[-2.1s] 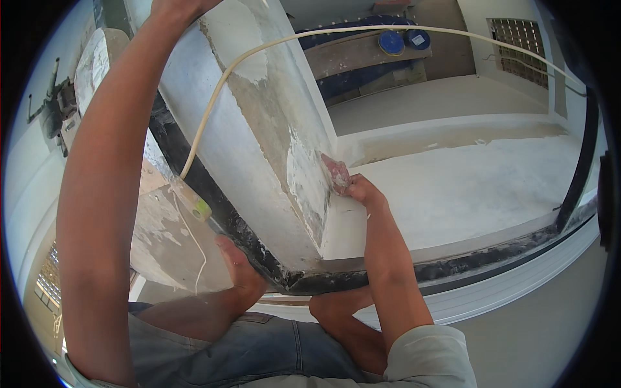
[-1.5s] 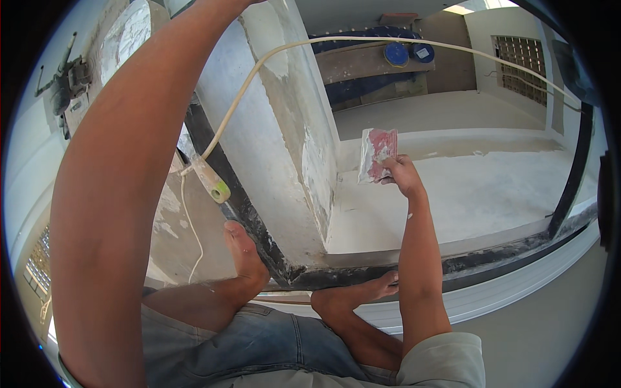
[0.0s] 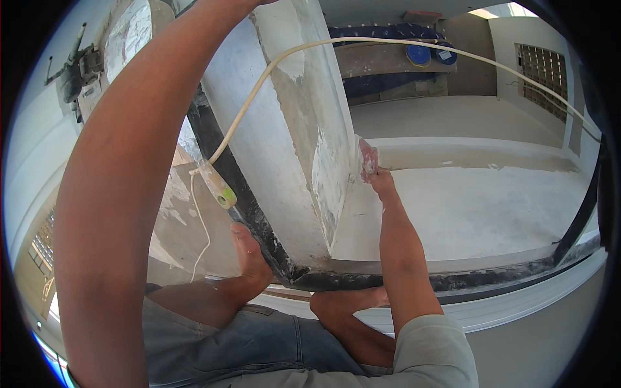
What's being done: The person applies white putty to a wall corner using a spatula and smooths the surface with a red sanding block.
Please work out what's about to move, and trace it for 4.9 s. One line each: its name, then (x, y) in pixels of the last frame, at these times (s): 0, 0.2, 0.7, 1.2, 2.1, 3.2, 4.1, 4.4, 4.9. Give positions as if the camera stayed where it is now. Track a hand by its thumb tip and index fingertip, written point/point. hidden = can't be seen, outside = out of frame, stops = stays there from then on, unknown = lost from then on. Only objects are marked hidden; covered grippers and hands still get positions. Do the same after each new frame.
red plastic putty scraper: (366, 160) (357, 166) (354, 182) (355, 201) (381, 213) (356, 185) (356, 220) (356, 229) (353, 218)
right hand: (367, 171)/(367, 168) (356, 176)/(358, 172) (361, 191)/(358, 188) (359, 214)/(358, 205) (384, 241)/(381, 234) (360, 196)/(353, 187) (362, 236)/(351, 220) (362, 249)/(351, 232) (357, 237)/(353, 234)

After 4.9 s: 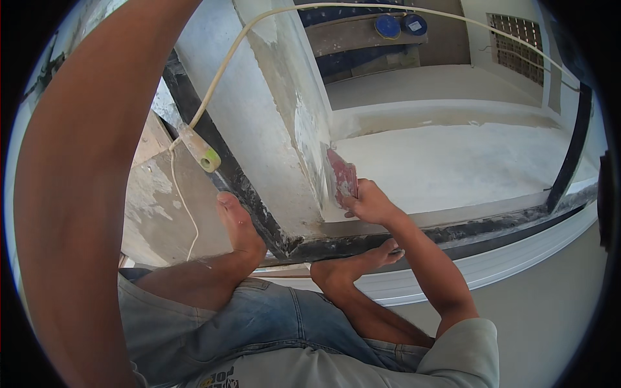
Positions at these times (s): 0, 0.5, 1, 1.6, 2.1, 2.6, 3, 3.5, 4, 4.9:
red plastic putty scraper: (341, 178) (356, 176) (336, 181) (337, 184) (351, 175) (339, 195) (350, 185) (336, 189) (343, 141) (331, 151)
right hand: (347, 198)/(343, 196) (355, 204)/(355, 203) (342, 200)/(337, 199) (348, 207)/(345, 200) (354, 195)/(356, 198) (347, 210)/(340, 208) (351, 188)/(348, 193) (337, 184)/(337, 188) (345, 133)/(341, 137) (337, 143)/(332, 145)

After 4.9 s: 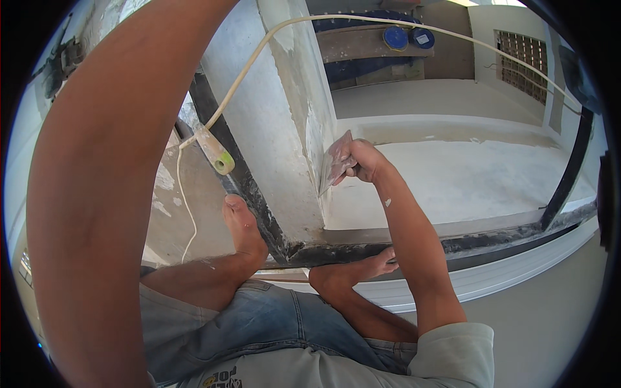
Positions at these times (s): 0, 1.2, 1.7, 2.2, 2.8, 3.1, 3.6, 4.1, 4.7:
red plastic putty scraper: (338, 160) (349, 232) (324, 248) (351, 245) (353, 242) (351, 249) (404, 178) (391, 157) (350, 182)
right hand: (343, 153)/(338, 154) (343, 246)/(339, 246) (328, 270)/(335, 247) (367, 259)/(358, 239) (370, 254)/(360, 237) (371, 257)/(361, 244) (422, 187)/(419, 188) (413, 154)/(401, 147) (374, 179)/(350, 178)

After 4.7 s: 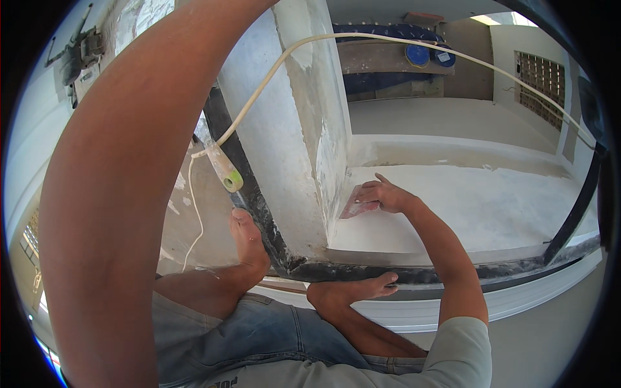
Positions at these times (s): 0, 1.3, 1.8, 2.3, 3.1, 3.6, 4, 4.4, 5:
red plastic putty scraper: (358, 202) (373, 178) (355, 181) (354, 187) (355, 209) (351, 233) (367, 175) (358, 178) (347, 201)
right hand: (382, 200)/(358, 198) (396, 178)/(383, 177) (347, 179)/(362, 178) (343, 186)/(359, 185) (353, 209)/(358, 207) (349, 225)/(360, 225) (387, 176)/(372, 172) (370, 180)/(358, 177) (363, 198)/(356, 200)

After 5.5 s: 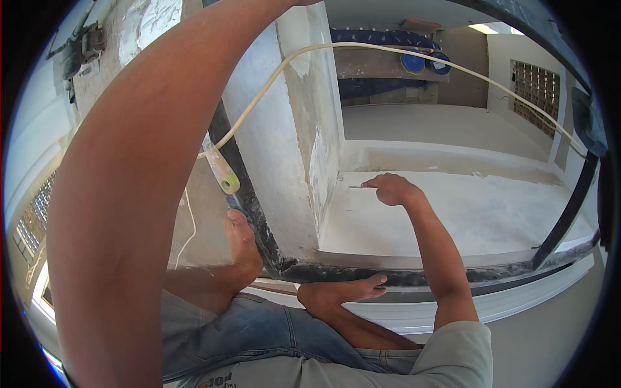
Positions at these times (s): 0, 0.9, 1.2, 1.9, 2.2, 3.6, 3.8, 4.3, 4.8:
red plastic putty scraper: (364, 185) (342, 224) (366, 156) (399, 148) (415, 144) (471, 200) (473, 201) hidden hidden
small white bucket of putty: (150, 21) (150, 21) (150, 21) (150, 21) (150, 21) (150, 21) (150, 21) (147, 34) (145, 40)
left hand: outside outside outside outside outside (99, 138)/(96, 142) (100, 120)/(94, 124) (126, 93)/(119, 80) (163, 85)/(154, 73)
right hand: (384, 191)/(363, 185) (368, 222)/(353, 218) (364, 157)/(361, 161) (354, 176)/(355, 171) (417, 186)/(417, 183) (461, 218)/(454, 206) (457, 227)/(451, 220) (443, 228)/(442, 222) (448, 224)/(448, 217)

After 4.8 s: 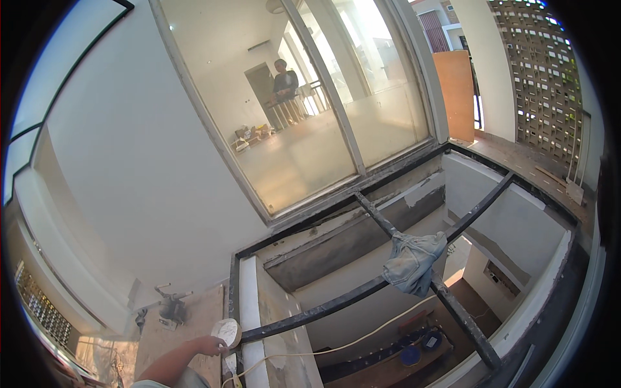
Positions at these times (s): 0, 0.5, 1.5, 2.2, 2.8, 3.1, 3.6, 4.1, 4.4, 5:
red plastic putty scraper: hidden hidden (216, 310) (194, 369) (197, 349) (211, 350) (225, 345) (224, 343) (219, 340) (196, 340)
metal putty knife with cream and green handle: (234, 372) (234, 372) (234, 372) (234, 372) (234, 372) (234, 372) (234, 372) (234, 372) (237, 369) (236, 356)
left hand: (230, 349)/(225, 346) (245, 346)/(245, 342) (216, 337)/(233, 332) (199, 368)/(204, 369) (206, 349)/(214, 351) (213, 341)/(226, 340) (228, 338)/(243, 344) (228, 338)/(242, 342) (222, 337)/(238, 341) (204, 339)/(212, 339)
right hand: outside outside (221, 320)/(222, 317) (248, 374)/(250, 353) (261, 365)/(256, 349) (261, 365)/(261, 345) (262, 368)/(258, 355) (253, 371)/(259, 356) outside/(259, 368) (257, 367)/(257, 356)

